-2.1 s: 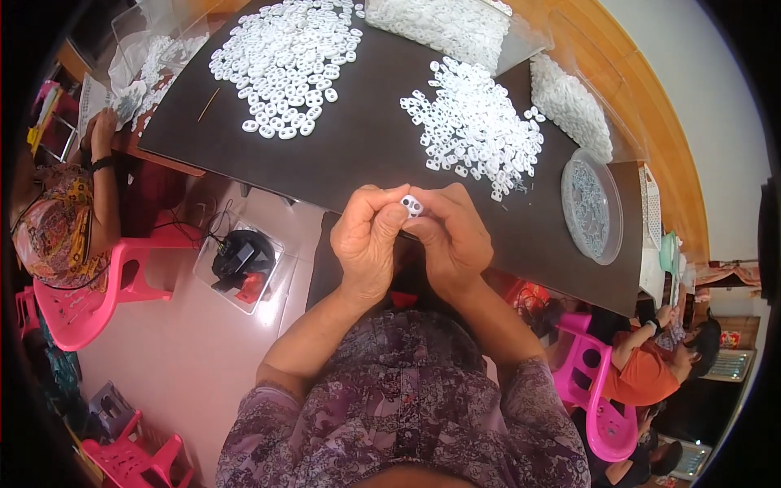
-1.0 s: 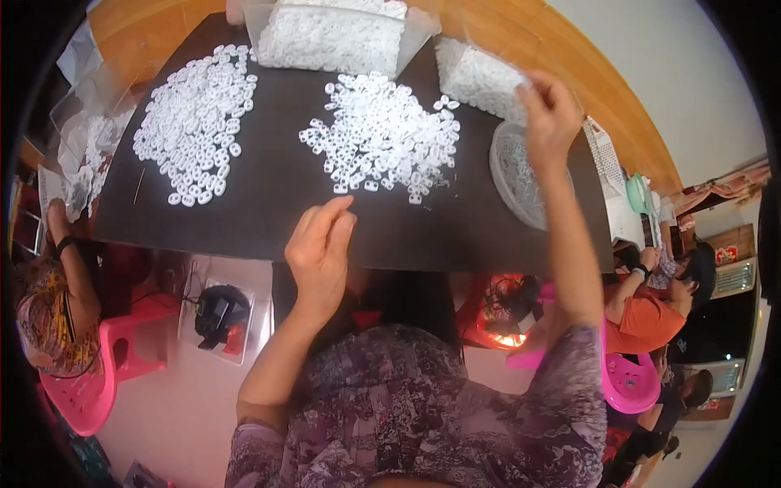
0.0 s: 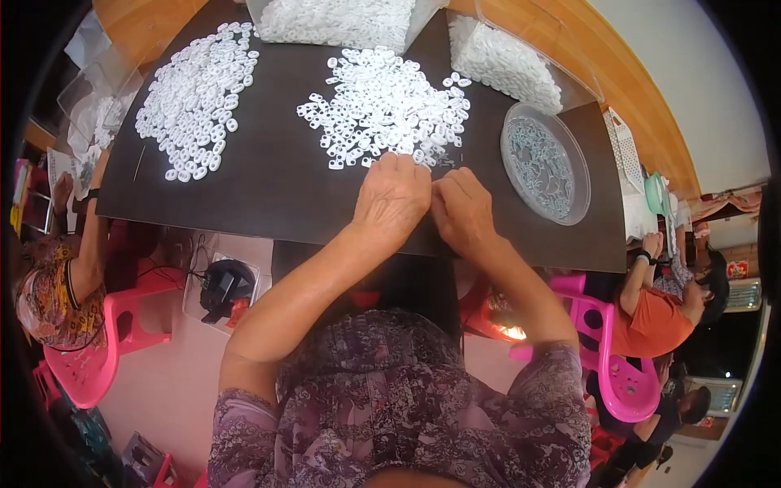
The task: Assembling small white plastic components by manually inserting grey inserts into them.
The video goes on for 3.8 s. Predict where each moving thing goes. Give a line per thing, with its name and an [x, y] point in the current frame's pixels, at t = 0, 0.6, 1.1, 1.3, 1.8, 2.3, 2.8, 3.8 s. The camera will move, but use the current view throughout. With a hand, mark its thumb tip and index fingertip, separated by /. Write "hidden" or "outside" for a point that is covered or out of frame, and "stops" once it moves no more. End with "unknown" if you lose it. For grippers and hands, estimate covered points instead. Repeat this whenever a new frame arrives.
small white plastic plunger: hidden [370, 180] [349, 184] stops
tiny grey metal spring: hidden [377, 182] [359, 187] stops
left hand: [412, 189]/[414, 184] [363, 177]/[369, 182] [349, 184]/[352, 185] [346, 185]/[349, 187] [351, 191]/[353, 193] [346, 191]/[350, 189] [344, 194]/[349, 188] [345, 189]/[350, 178]
right hand: [433, 196]/[437, 193] [383, 190]/[383, 182] [368, 194]/[367, 180] [365, 194]/[363, 176] [360, 196]/[358, 180] [366, 188]/[363, 184] [361, 193]/[364, 192] [414, 150]/[414, 136]

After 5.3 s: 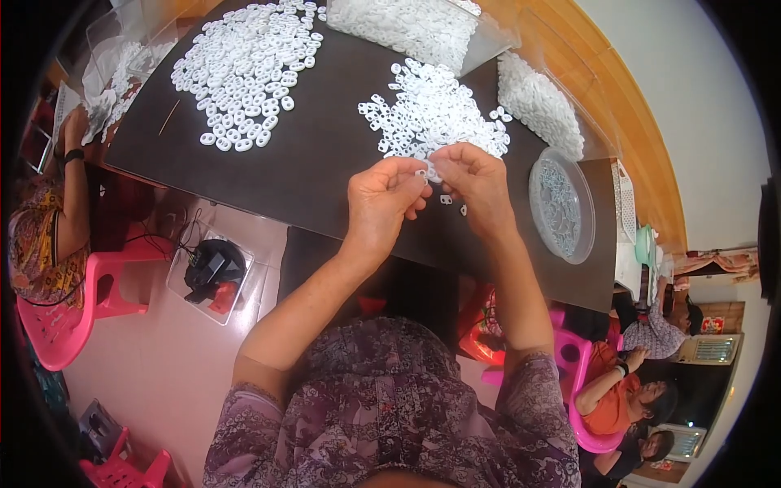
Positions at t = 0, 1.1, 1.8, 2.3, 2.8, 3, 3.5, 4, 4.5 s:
small white plastic plunger: [421, 174] [420, 178] [402, 180] [391, 180] [400, 192] [400, 192] [404, 196] [414, 196] [415, 196]
white oval two-hole housing: [433, 172] [432, 181] [431, 171] [414, 185] [421, 183] [420, 183] [421, 184] [429, 187] [426, 192]
left hand: [420, 178]/[425, 169] [418, 182]/[422, 164] [401, 181]/[405, 176] [390, 180]/[394, 176] [402, 194]/[406, 183] [402, 196]/[406, 184] [402, 200]/[407, 191] [412, 198]/[416, 191] [415, 196]/[418, 187]
right hand: [439, 161]/[435, 158] [439, 169]/[439, 155] [430, 173]/[427, 160] [422, 191]/[424, 176] [430, 188]/[427, 173] [428, 190]/[426, 174] [428, 192]/[428, 176] [437, 194]/[435, 177] [435, 198]/[435, 182]

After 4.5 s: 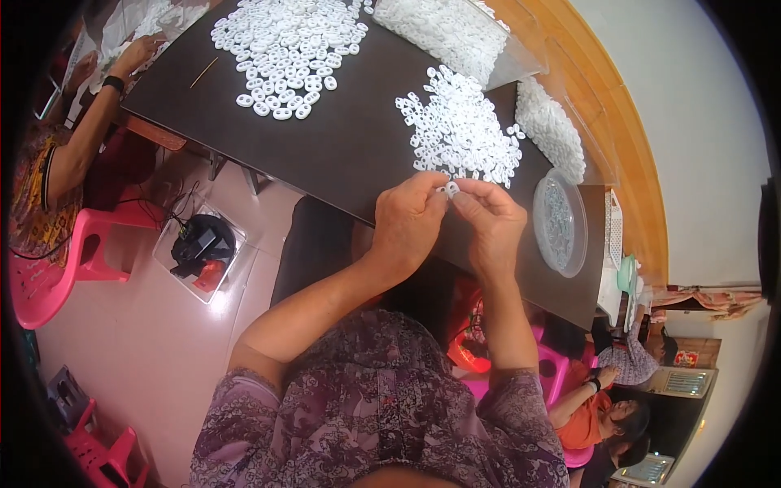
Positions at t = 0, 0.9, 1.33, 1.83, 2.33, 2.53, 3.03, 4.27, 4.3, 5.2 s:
small white plastic plunger: [441, 192] [442, 195] [435, 199] [432, 200] [437, 209] [439, 204] [432, 203] stops
white oval two-hole housing: [451, 189] [449, 190] [441, 192] [437, 192] [439, 197] [440, 195] [436, 194] [435, 192] [435, 192] [430, 195]
left hand: [441, 191]/[444, 183] [441, 194]/[449, 181] [433, 195]/[440, 181] [431, 199]/[438, 181] [435, 205]/[438, 189] [435, 201]/[439, 181] [429, 202]/[433, 178] [428, 195]/[434, 177] [428, 197]/[435, 177] [423, 202]/[429, 179]
right hand: [459, 196]/[460, 182] [446, 209]/[458, 183] [442, 206]/[449, 182] [439, 208]/[443, 183] [445, 206]/[445, 190] [440, 211]/[447, 189] [434, 210]/[445, 186] [442, 203]/[445, 183] [442, 203]/[445, 184] [435, 212]/[436, 191]

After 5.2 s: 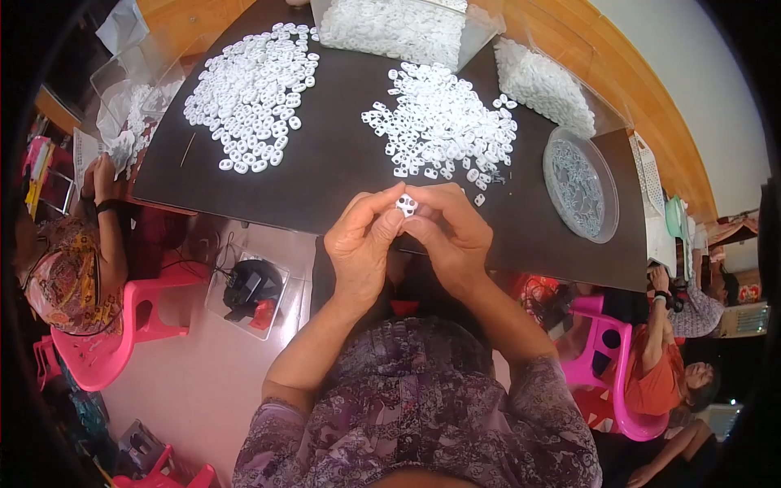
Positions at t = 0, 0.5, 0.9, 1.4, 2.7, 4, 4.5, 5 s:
small white plastic plunger: hidden hidden hidden hidden hidden hidden [457, 206] [435, 198]
left hand: [400, 211]/[400, 187] [404, 215]/[404, 191] [402, 214]/[401, 187] [398, 209]/[399, 187] [401, 196]/[406, 196] [455, 201]/[455, 196] [451, 208]/[448, 207] [438, 201]/[438, 192]
right hand: [418, 217]/[412, 196] [423, 208]/[417, 196] [419, 211]/[414, 193] [406, 220]/[412, 191] [419, 204]/[420, 192] [526, 150]/[525, 142] [510, 175]/[516, 178] [489, 190]/[493, 188]

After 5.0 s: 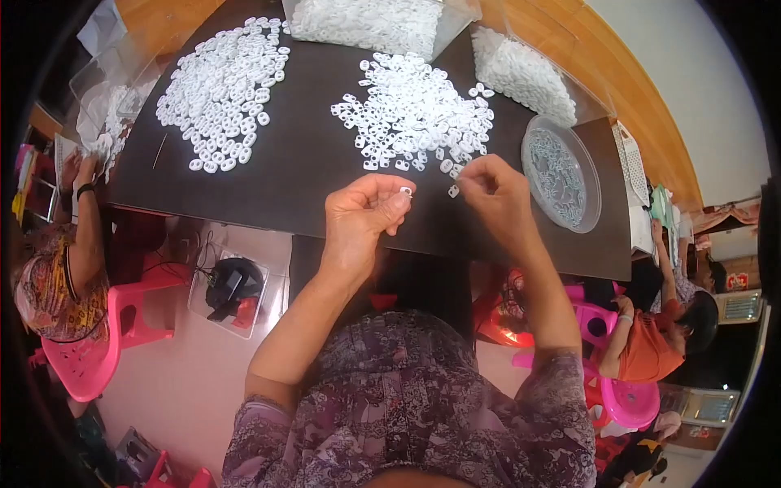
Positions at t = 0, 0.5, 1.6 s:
small white plastic plunger: [405, 192] [395, 198] [383, 202]
tiny grey metal spring: [458, 179] [404, 202] [390, 204]
left hand: [407, 194]/[408, 185] [396, 199]/[397, 197] [380, 204]/[378, 204]
right hand: [463, 181]/[467, 179] [413, 209]/[411, 194] [394, 207]/[394, 187]

